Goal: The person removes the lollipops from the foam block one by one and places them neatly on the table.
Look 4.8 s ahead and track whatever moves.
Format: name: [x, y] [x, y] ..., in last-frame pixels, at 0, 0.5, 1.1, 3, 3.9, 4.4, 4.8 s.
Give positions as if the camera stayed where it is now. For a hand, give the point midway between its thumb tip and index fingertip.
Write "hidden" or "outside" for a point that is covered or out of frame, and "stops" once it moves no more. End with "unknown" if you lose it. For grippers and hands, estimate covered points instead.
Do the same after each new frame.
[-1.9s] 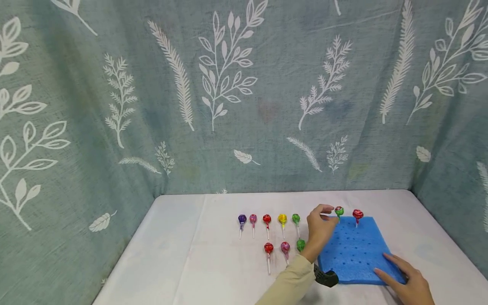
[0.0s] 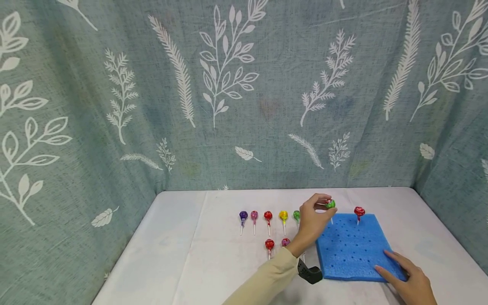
green lollipop: [331, 206] [323, 210] [310, 222] [261, 237] [255, 243] stops
left hand: [324, 202] [317, 208] [304, 219] [256, 235] [249, 240] stops

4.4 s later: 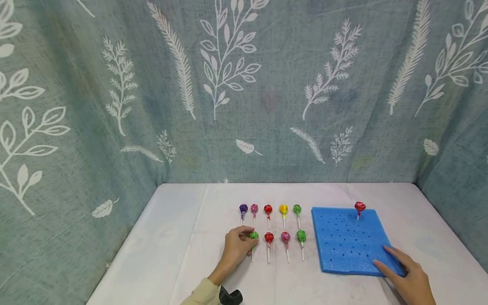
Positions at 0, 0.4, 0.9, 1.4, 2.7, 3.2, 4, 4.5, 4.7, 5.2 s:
left hand: [248, 235] [248, 234] [246, 235] [248, 229] [298, 209] [318, 207] [341, 204] [352, 205] [356, 208] [356, 206]

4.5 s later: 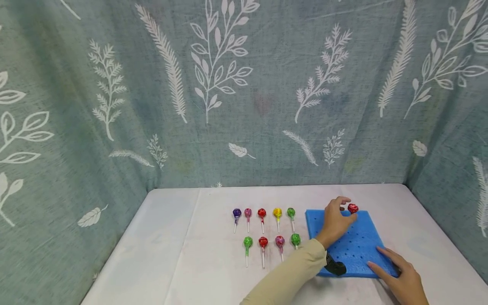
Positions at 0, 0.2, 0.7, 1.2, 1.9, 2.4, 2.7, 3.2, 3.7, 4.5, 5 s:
red lollipop: [353, 208] [355, 211] [354, 211] [356, 206] [340, 209] [331, 213] [324, 217] [310, 221] [294, 224] [277, 224] [267, 230]
left hand: [345, 207] [349, 210] [349, 208] [351, 204] [336, 208] [326, 212] [320, 214] [306, 219] [291, 222] [272, 221] [264, 228]

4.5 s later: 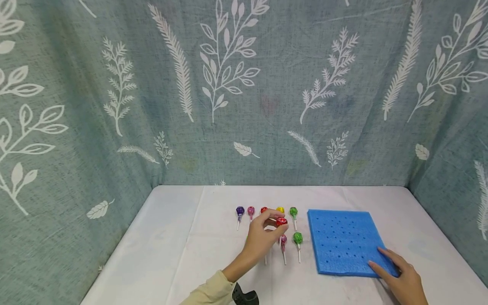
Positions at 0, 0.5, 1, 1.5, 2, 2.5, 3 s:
red lollipop: [281, 223] [272, 229] [260, 233] [250, 231] [243, 232] [238, 235] hidden
left hand: [277, 220] [268, 227] [257, 230] [246, 229] [239, 229] [234, 231] unknown

